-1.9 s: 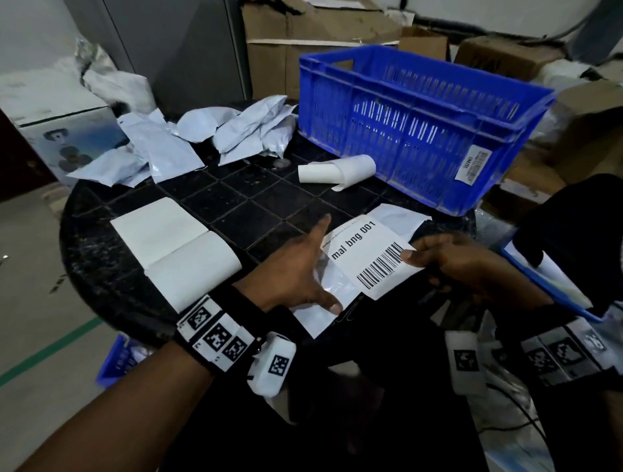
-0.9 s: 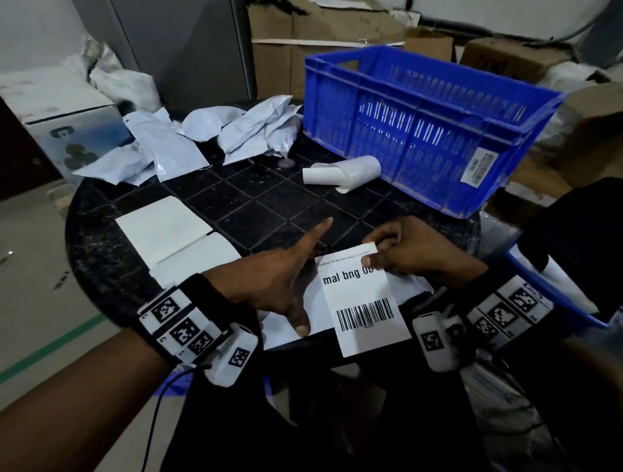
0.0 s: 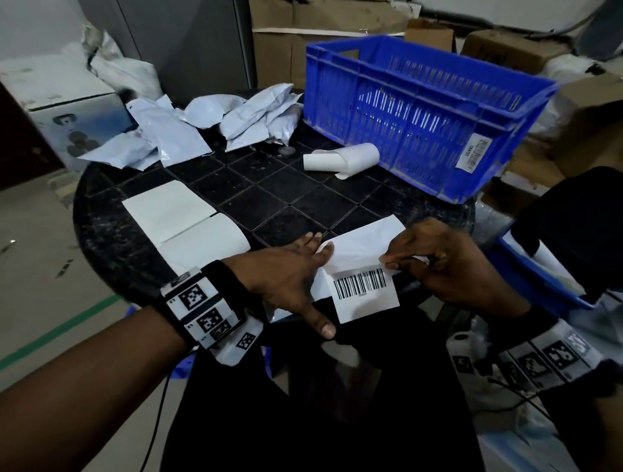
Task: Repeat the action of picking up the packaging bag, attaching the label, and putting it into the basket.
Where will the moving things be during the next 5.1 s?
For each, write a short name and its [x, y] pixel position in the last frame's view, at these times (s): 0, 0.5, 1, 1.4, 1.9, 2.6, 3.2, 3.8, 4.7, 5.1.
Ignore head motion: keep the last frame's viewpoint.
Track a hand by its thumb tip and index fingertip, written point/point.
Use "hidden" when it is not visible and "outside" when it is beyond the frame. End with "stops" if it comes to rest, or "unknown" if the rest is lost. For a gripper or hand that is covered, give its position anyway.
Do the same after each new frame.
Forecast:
white packaging bag: [339, 251] [341, 256] [344, 258] [347, 259] [347, 263] [328, 284] stops
barcode label: [360, 286] [361, 288] [368, 285] [374, 287] [460, 273] [375, 245] [339, 212] [349, 233] [350, 246] [349, 246]
left hand: [329, 333]/[331, 238] [331, 340]/[333, 241] [341, 350]/[332, 242] [339, 354]/[333, 243] [333, 363]/[332, 244] [343, 240]/[356, 234] [318, 205]/[317, 207] [332, 225]/[330, 225] [336, 244]/[333, 237] [335, 242]/[331, 231]
right hand: [392, 261]/[382, 259] [405, 262]/[391, 261] [424, 267]/[410, 264] [433, 275]/[417, 274] [508, 230]/[499, 229] [397, 206]/[397, 199] [400, 213]/[394, 211] [384, 266]/[386, 249] [373, 282]/[386, 278] [371, 279]/[385, 277]

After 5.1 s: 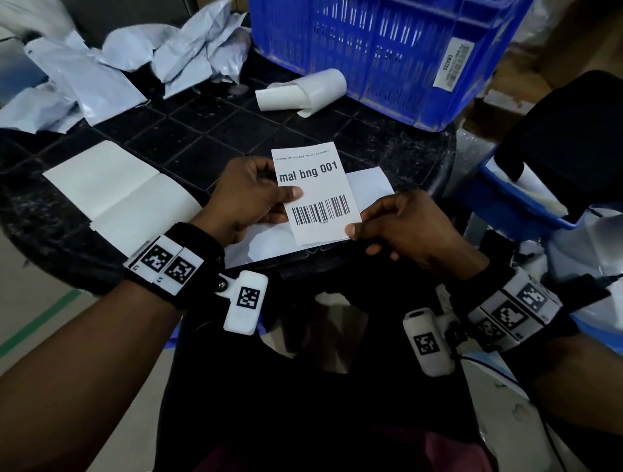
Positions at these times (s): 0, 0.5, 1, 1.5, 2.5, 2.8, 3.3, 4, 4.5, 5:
white packaging bag: [286, 239] [286, 239] [286, 239] [286, 239] [356, 192] [312, 198] [315, 205] [311, 203] [309, 206] [305, 204]
barcode label: [316, 194] [316, 193] [316, 197] [313, 194] [319, 205] [323, 203] [319, 205] stops
left hand: [300, 192]/[295, 180] [304, 200]/[294, 183] [304, 203]/[293, 183] [305, 210]/[287, 180] [322, 236]/[310, 226] [321, 227]/[315, 188] [306, 240]/[303, 190] [304, 246]/[305, 198] [305, 247]/[305, 198] [303, 252]/[303, 198]
right hand: [344, 229]/[359, 224] [336, 231]/[357, 227] [335, 234]/[368, 207] [351, 226]/[377, 197] [350, 230]/[376, 201] [344, 215]/[361, 205] [322, 276]/[351, 210] [321, 272]/[360, 204] [317, 249]/[357, 196] [338, 225]/[365, 181]

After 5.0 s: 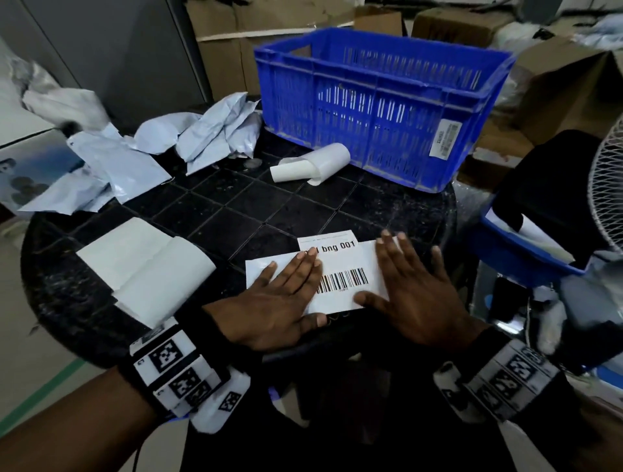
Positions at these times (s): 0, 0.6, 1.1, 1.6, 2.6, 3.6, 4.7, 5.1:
white packaging bag: [329, 276] [327, 280] [326, 257] [332, 254] [326, 262] [328, 263] [327, 265] [322, 268]
barcode label: [337, 272] [328, 268] [334, 248] [347, 248] [334, 267] [345, 285] [348, 282] [344, 287]
left hand: [327, 321]/[321, 264] [322, 258]/[319, 233] [336, 234]/[329, 214] [345, 242]/[334, 241] [309, 300]/[309, 269] [347, 372]/[322, 284] [349, 353]/[321, 279] [311, 312]/[310, 291]
right hand: [359, 292]/[377, 244] [383, 236]/[376, 228] [397, 217]/[384, 210] [366, 263]/[357, 202] [366, 274]/[353, 260] [369, 327]/[373, 271] [365, 316]/[375, 264] [381, 299]/[376, 263]

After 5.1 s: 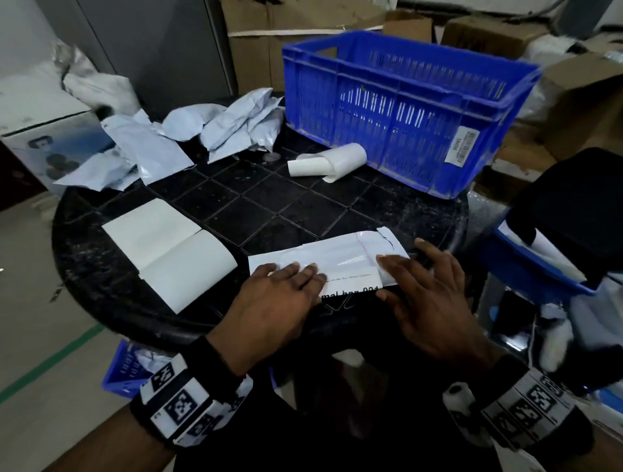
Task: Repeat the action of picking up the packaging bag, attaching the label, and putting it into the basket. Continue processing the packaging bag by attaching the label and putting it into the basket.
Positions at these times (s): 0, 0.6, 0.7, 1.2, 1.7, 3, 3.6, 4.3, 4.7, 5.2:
white packaging bag: [329, 261] [336, 267] [334, 263] [329, 258] [324, 266] [358, 148] [412, 51] [389, 103] [387, 100] hidden
barcode label: [349, 280] [350, 259] [344, 255] [339, 247] [338, 262] [372, 137] [411, 46] [384, 99] [382, 98] hidden
left hand: [314, 301]/[315, 282] [299, 204]/[302, 203] [308, 209]/[305, 194] [337, 334]/[328, 260] [349, 308]/[325, 248] [368, 128]/[356, 107] [358, 49]/[347, 48] [359, 57]/[335, 65] [357, 55]/[334, 67] [294, 42]/[279, 36]
right hand: [383, 295]/[382, 260] [376, 203]/[363, 211] [364, 205]/[354, 215] [326, 338]/[330, 268] [358, 309]/[361, 243] [373, 124]/[365, 104] [425, 18]/[433, 29] [365, 95]/[389, 86] [361, 92]/[377, 79] outside

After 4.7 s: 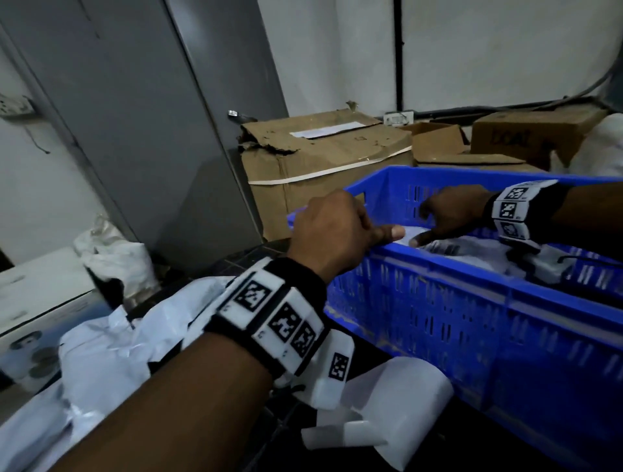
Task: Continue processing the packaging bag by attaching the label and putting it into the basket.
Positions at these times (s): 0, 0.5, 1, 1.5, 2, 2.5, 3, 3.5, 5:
white packaging bag: [204, 316] [204, 316] [204, 316] [204, 325] [227, 304] [228, 305] outside hidden hidden
left hand: [402, 228]/[366, 243] [271, 284]/[253, 257] outside [83, 410]/[93, 414] [220, 321]/[201, 297] [215, 319]/[210, 316] outside outside outside
right hand: [410, 247]/[428, 221] [318, 187]/[341, 168] [187, 426]/[214, 407] [236, 305]/[245, 316] [254, 287]/[267, 296] [270, 299]/[283, 304] [290, 403]/[297, 369] outside unknown

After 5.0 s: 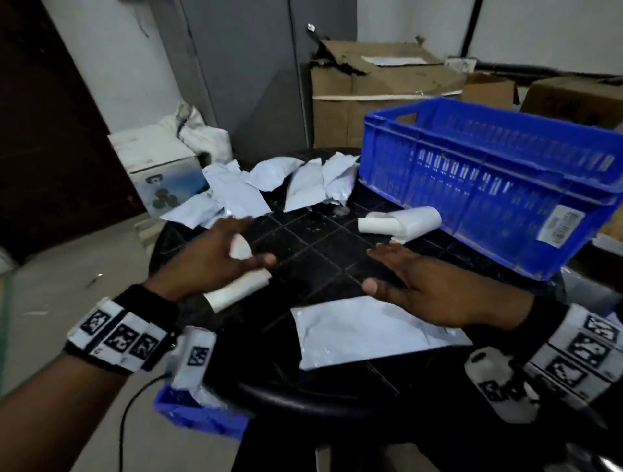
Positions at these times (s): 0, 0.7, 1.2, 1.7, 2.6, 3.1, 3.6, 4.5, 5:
long strip of label paper: [237, 277] [253, 314] [248, 329] [250, 314] [260, 333] [242, 341] [245, 348] [251, 356] [254, 358]
left hand: [279, 255]/[255, 215] [273, 412]/[282, 363] [222, 289]/[234, 261] [208, 215]/[221, 206] [249, 337]/[239, 330] [256, 374]/[240, 321] [237, 355]/[237, 335] [242, 332]/[248, 328] [241, 329]/[245, 332]
right hand: [363, 282]/[364, 251] [289, 252]/[298, 261] [258, 314]/[268, 307] [260, 307]/[273, 288] [271, 311]/[275, 282] [250, 349]/[241, 346] [256, 346]/[256, 318] [256, 342]/[247, 272] [250, 337]/[252, 288]

